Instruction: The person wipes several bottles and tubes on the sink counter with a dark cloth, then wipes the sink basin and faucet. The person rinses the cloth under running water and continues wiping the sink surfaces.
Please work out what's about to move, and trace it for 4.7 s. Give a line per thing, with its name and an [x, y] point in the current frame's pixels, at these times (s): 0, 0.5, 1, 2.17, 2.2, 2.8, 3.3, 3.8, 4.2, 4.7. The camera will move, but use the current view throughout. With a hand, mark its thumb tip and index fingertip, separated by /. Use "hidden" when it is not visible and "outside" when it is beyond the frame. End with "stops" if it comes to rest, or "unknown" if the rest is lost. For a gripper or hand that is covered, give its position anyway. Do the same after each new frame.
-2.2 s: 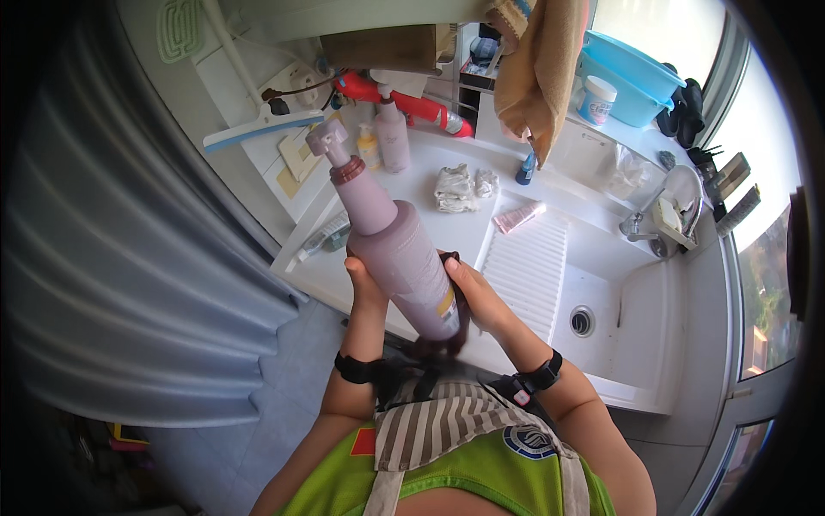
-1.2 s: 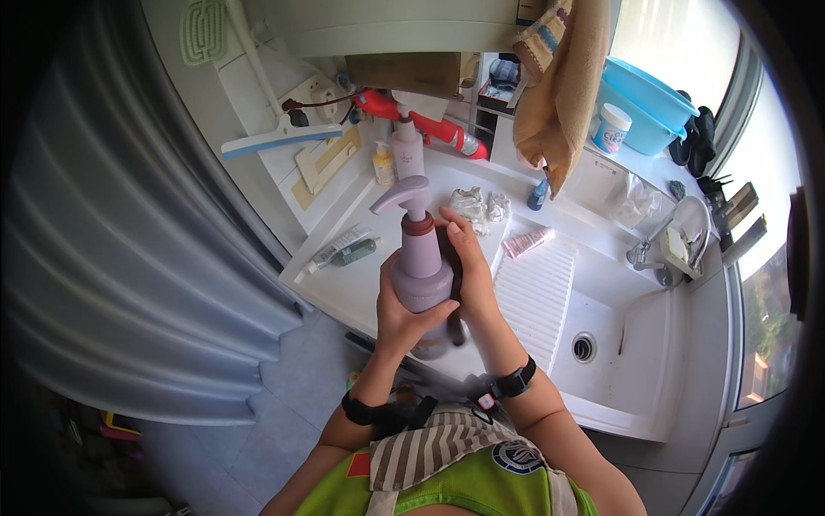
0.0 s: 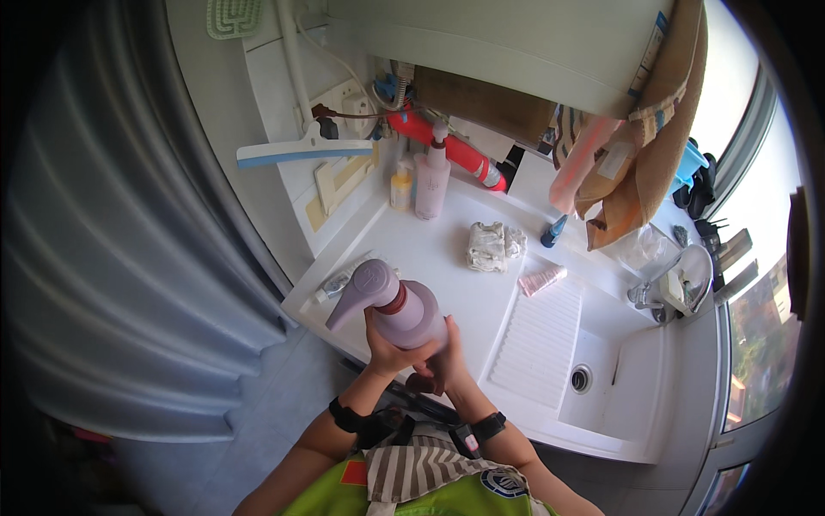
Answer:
mauve pump bottle: [406, 313] [424, 254] [397, 191] [394, 177] [394, 177] [393, 185] stops
dark brown cloth: [421, 377] [442, 344] [506, 315] [557, 315] [559, 316] [550, 251] [556, 291] [553, 284] [422, 276] [441, 296]
blue tube: [553, 231] [553, 231] [553, 231] [553, 231] [553, 231] [547, 246] [540, 261] [476, 273] [434, 247] [455, 261]
left hand: [437, 344]/[390, 283] [441, 289]/[417, 242] [421, 210]/[384, 195] [422, 215]/[385, 191] [421, 219]/[386, 195] [375, 273]/[356, 246] [488, 301]/[490, 271] [457, 271]/[487, 266] [405, 271]/[435, 258] [416, 269]/[441, 263]
right hand: [453, 315]/[411, 340] [452, 300]/[442, 315] [508, 295]/[506, 302] [581, 287]/[555, 291] [580, 285]/[560, 289] [554, 219]/[563, 226] [565, 256]/[559, 263] [612, 265]/[567, 232] [431, 309]/[420, 283] [448, 314]/[435, 293]

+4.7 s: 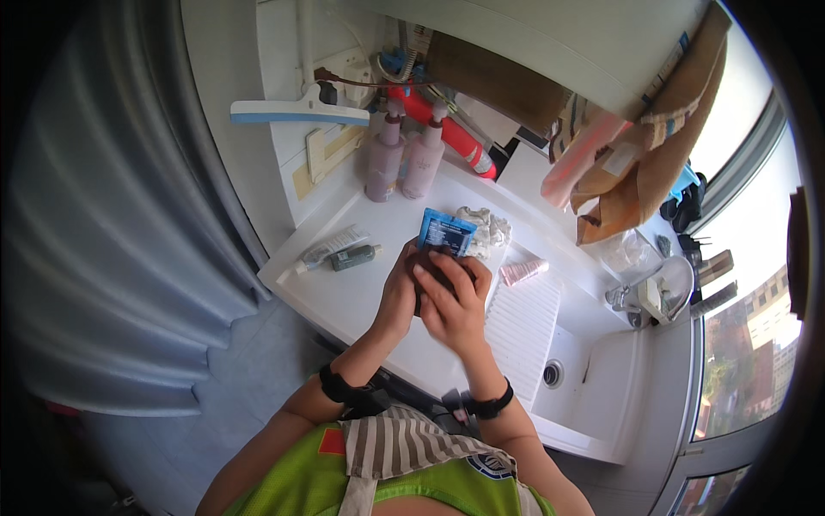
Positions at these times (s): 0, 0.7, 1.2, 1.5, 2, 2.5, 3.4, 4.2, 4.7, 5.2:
dark brown cloth: [429, 275] [446, 282] [438, 308] [443, 293] [464, 290] [457, 344] [526, 333] [474, 272] [496, 305] [565, 359]
blue tube: [443, 241] [414, 236] [425, 243] [430, 239] [426, 259] [454, 308] [360, 188] [380, 203] stops
large crumpled white cloth: [476, 230] [476, 230] [476, 230] [476, 230] [476, 230] [476, 230] [476, 230] [471, 230] [489, 240] [564, 290]
left hand: [405, 245]/[429, 242] [405, 249]/[400, 227] [406, 245]/[423, 228] [410, 238]/[409, 211] [439, 257]/[451, 244] [452, 297]/[471, 291] [370, 196]/[352, 182] [420, 250]/[418, 242] [462, 273]/[456, 263] [544, 294]/[537, 259]
right hand: [434, 295]/[424, 271] [459, 282]/[467, 253] [475, 263]/[452, 251] [441, 280]/[464, 248] [474, 277]/[479, 256] [475, 266]/[458, 276] [527, 304]/[520, 307] [466, 267]/[472, 230] [509, 271]/[495, 258] [576, 323]/[554, 312]

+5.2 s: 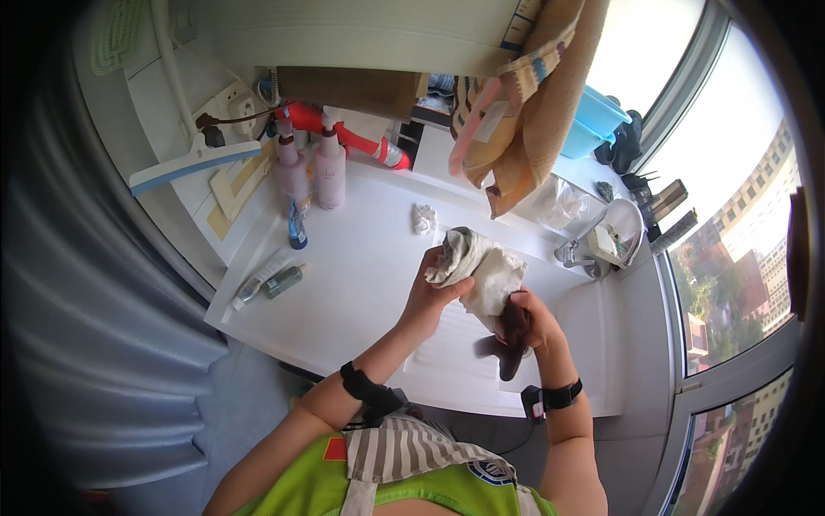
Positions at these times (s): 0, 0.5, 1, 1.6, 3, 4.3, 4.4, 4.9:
dark brown cloth: [511, 335] [551, 355] [562, 332] [593, 287] [595, 334] [583, 388] [583, 388] [571, 381]
large crumpled white cloth: [480, 271] [545, 301] [595, 285] [624, 144] [452, 76] hidden hidden hidden
pink tube: [459, 251] [459, 251] [459, 251] [459, 251] [459, 251] [463, 247] [463, 247] [441, 233]
left hand: [465, 278]/[453, 243] [519, 299]/[499, 271] [575, 254]/[554, 223] [595, 142]/[574, 131] [437, 60]/[423, 61] [455, 262]/[454, 246] [455, 262]/[453, 245] [430, 236]/[435, 234]
right hand: [512, 297]/[488, 290] [557, 325]/[539, 300] [578, 292]/[566, 274] [596, 266]/[602, 233] [603, 320]/[600, 308] [600, 367]/[595, 353] [600, 367]/[595, 354] [587, 356]/[578, 345]

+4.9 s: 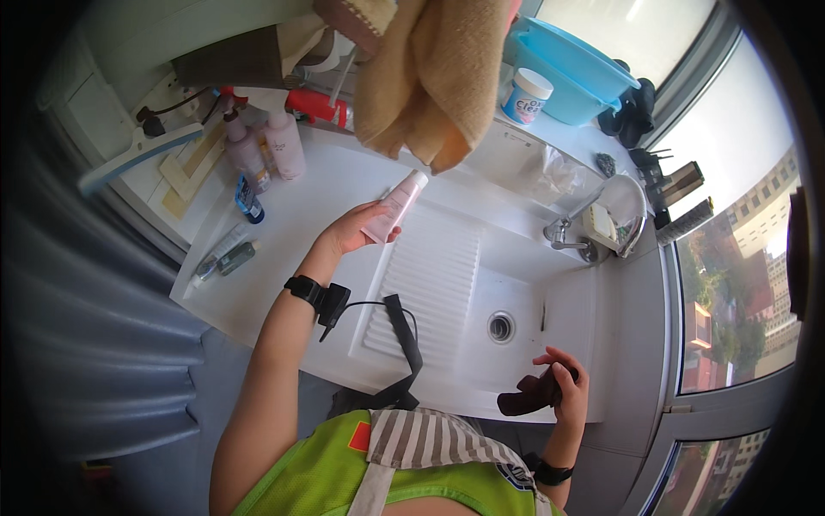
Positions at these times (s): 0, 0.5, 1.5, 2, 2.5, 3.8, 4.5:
dark brown cloth: [534, 392] [532, 370] [542, 322] [366, 225] [341, 192] [434, 173] [341, 155]
pink tube: [393, 206] [317, 146] [305, 211] [272, 231] [272, 202] [278, 206] [287, 205]
left hand: [387, 208]/[397, 205] [319, 131]/[313, 122] [303, 193]/[297, 188] [279, 210]/[269, 212] [287, 205]/[278, 207] [292, 206]/[280, 208] [299, 212]/[287, 211]
right hand: [556, 365]/[548, 350] [551, 339]/[544, 326] [553, 313]/[549, 287] [366, 205]/[359, 191] [338, 201]/[333, 182] [427, 160]/[422, 152] [323, 150]/[324, 144]

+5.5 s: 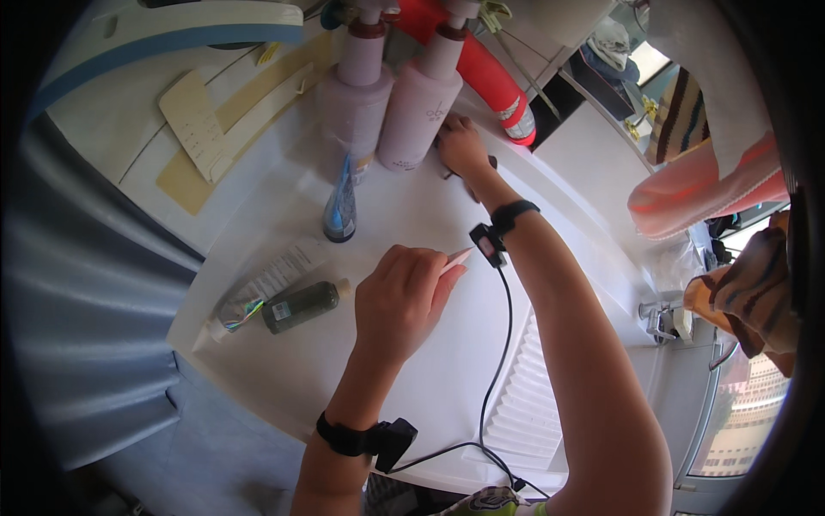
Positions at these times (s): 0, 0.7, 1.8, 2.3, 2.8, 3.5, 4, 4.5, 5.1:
dark brown cloth: [464, 157] [486, 204] [572, 242] [572, 242] [572, 242] [589, 234] [545, 206] [565, 219] [615, 284]
pink tube: [454, 261] [452, 270] [444, 268] [471, 158] [457, 137] stops
left hand: [456, 267]/[442, 266] [459, 268]/[440, 258] [426, 292]/[419, 268] [428, 268]/[405, 225] [418, 254]/[405, 241] [408, 234]/[392, 257] [411, 239]/[396, 261] [423, 263]/[404, 270] [502, 336]/[489, 291]
right hand: [442, 140]/[438, 128] [458, 195]/[457, 174] [490, 246]/[477, 210] [465, 181]/[466, 178] [488, 163]/[489, 152] [596, 222]/[595, 201] [503, 221]/[495, 198] [535, 219]/[529, 199] [591, 271]/[593, 256]

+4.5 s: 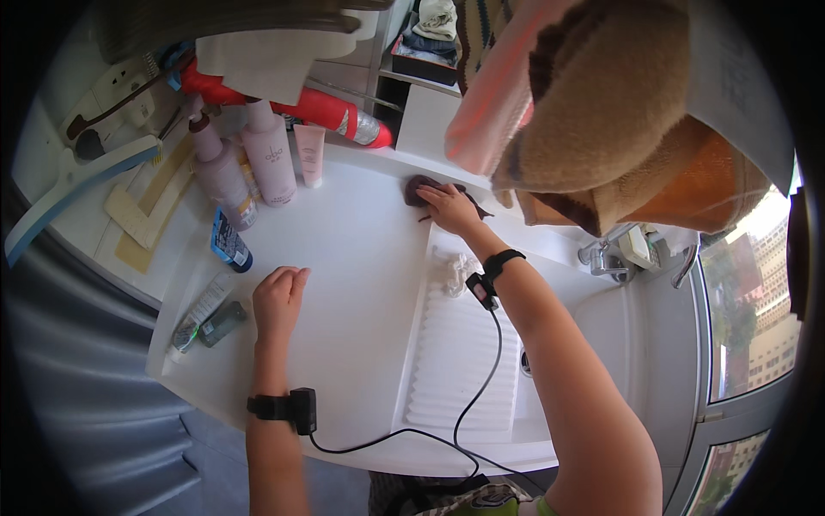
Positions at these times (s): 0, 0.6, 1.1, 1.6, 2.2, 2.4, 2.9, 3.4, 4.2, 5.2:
dark brown cloth: [436, 195] [527, 238] [560, 251] [559, 256] [523, 230] [523, 209] [523, 211] [538, 217] [546, 239] [474, 182]
left hand: [306, 272]/[298, 282] [409, 319]/[382, 282] [409, 318]/[389, 289] stops
right hand: [432, 207]/[421, 191] [512, 236]/[511, 222] [566, 223]/[562, 212] [533, 243]/[552, 230] [493, 224]/[490, 209] [492, 201]/[492, 192] [487, 204]/[484, 196] [512, 212]/[507, 204] [519, 216]/[519, 208] [441, 181]/[436, 174]

